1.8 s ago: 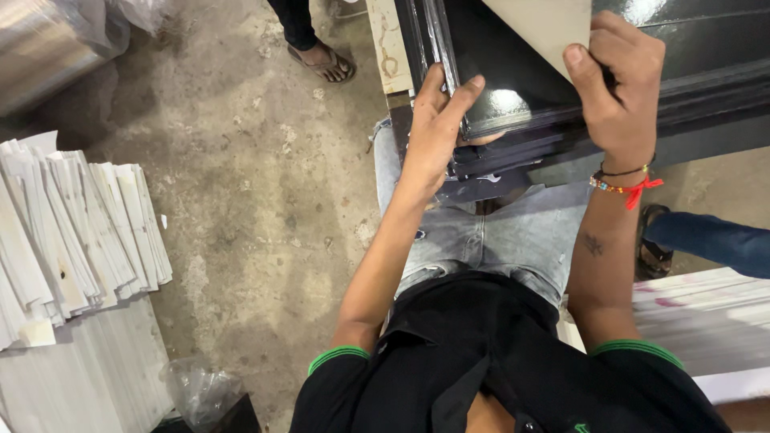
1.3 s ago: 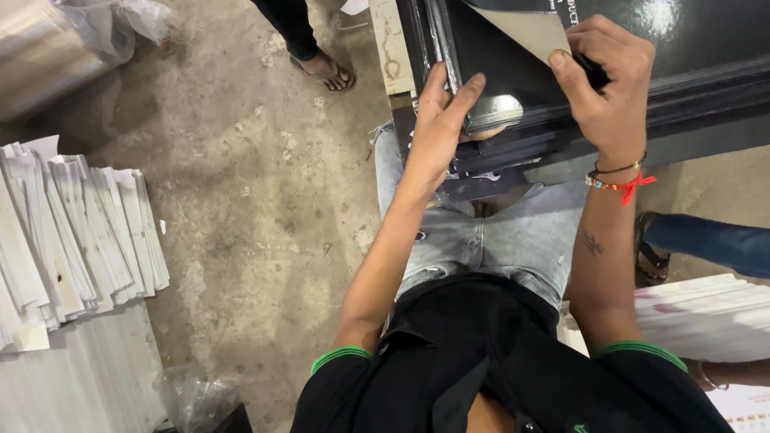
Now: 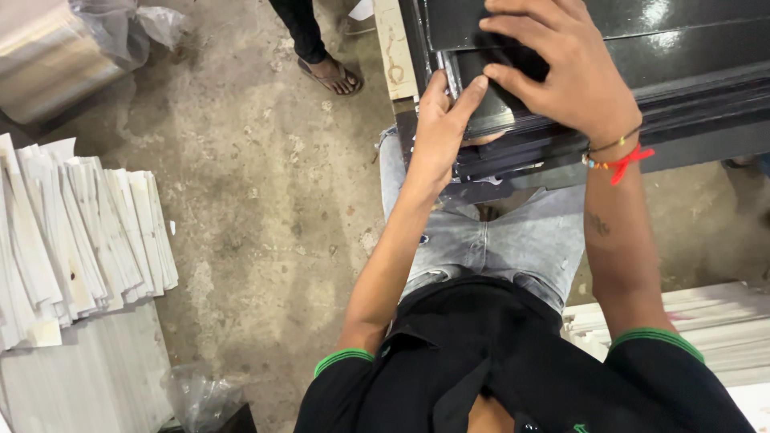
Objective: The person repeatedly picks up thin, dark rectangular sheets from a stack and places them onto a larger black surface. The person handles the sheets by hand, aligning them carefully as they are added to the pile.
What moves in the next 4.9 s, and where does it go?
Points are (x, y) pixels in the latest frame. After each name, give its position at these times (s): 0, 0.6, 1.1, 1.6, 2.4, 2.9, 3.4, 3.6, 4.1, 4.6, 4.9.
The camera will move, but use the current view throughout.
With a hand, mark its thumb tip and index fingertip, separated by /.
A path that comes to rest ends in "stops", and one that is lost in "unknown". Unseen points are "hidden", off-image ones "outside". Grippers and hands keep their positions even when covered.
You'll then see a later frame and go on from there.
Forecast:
glossy black printed sheet: (650, 60) (656, 49) (662, 41) (666, 32) (628, 21) (600, 18) (600, 18) (600, 18) hidden hidden hidden
glossy black printed sheet: hidden hidden hidden hidden (653, 59) (658, 59) (661, 58) (655, 53) (656, 43) (673, 23) (629, 19)
left hand: (483, 79)/(481, 73) (491, 70)/(483, 69) (474, 76)/(476, 75) (485, 74)/(478, 71) (490, 72)/(482, 63) (479, 66)/(479, 69) (478, 81)/(479, 74) (481, 78)/(480, 75) (487, 67)/(476, 82) (480, 66)/(473, 70) (475, 65)/(474, 64)
right hand: (498, 74)/(495, 33) (509, 111)/(525, 52) (531, 68)/(533, 50) (562, 48)/(555, 29) (507, 71)/(510, 43) (531, 88)/(542, 71) (544, 80)/(546, 76) (549, 91)/(543, 77) (560, 56)/(570, 39) (523, 28)/(528, 17) (493, 55)/(500, 9)

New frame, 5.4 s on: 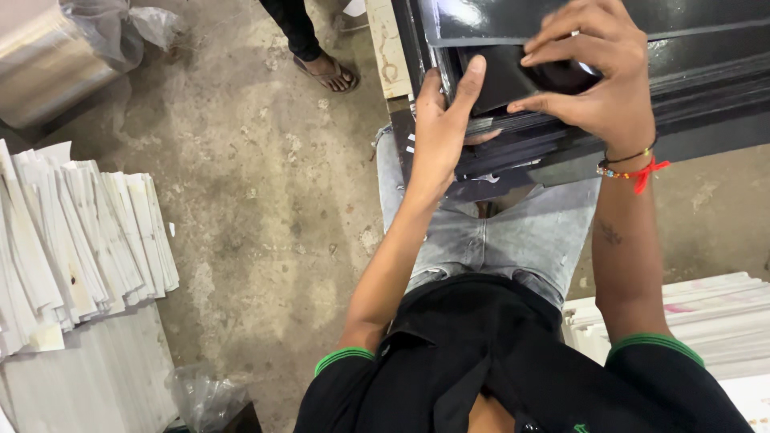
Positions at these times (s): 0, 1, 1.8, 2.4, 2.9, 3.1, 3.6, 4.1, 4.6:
glossy black printed sheet: (662, 54) (658, 43) (686, 17) outside outside outside outside hidden hidden
glossy black printed sheet: hidden hidden hidden (686, 43) (694, 43) (684, 39) (670, 24) outside outside
left hand: (470, 65)/(472, 68) (475, 69)/(473, 71) (476, 66)/(472, 70) (465, 76)/(464, 66) (467, 73)/(465, 79) (465, 71)/(465, 82) (456, 80)/(460, 82) (462, 78)/(460, 90) (464, 76)/(466, 83)
right hand: (510, 108)/(532, 59) (528, 74)/(544, 59) outside (485, 71)/(490, 45) (489, 131)/(488, 67) (492, 129)/(494, 66) (505, 84)/(521, 61) outside/(597, 21) (451, 44)/(440, 25)

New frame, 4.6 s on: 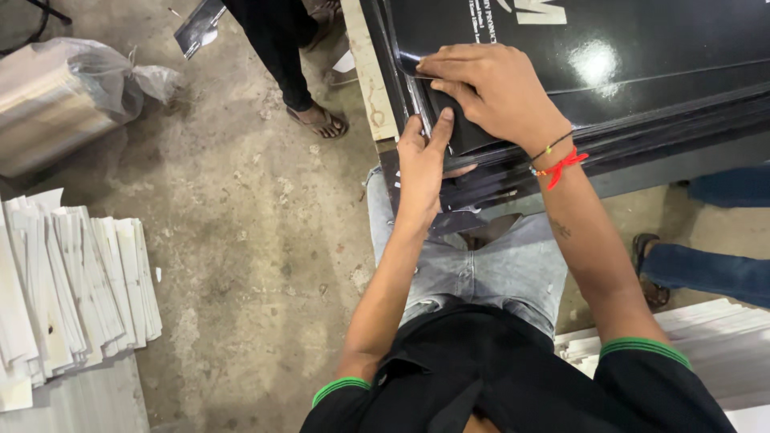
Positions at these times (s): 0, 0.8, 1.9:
glossy black printed sheet: (596, 103) (596, 93) (600, 56)
right hand: (435, 85)/(425, 69) (477, 150)/(476, 102) (532, 61)/(540, 65)

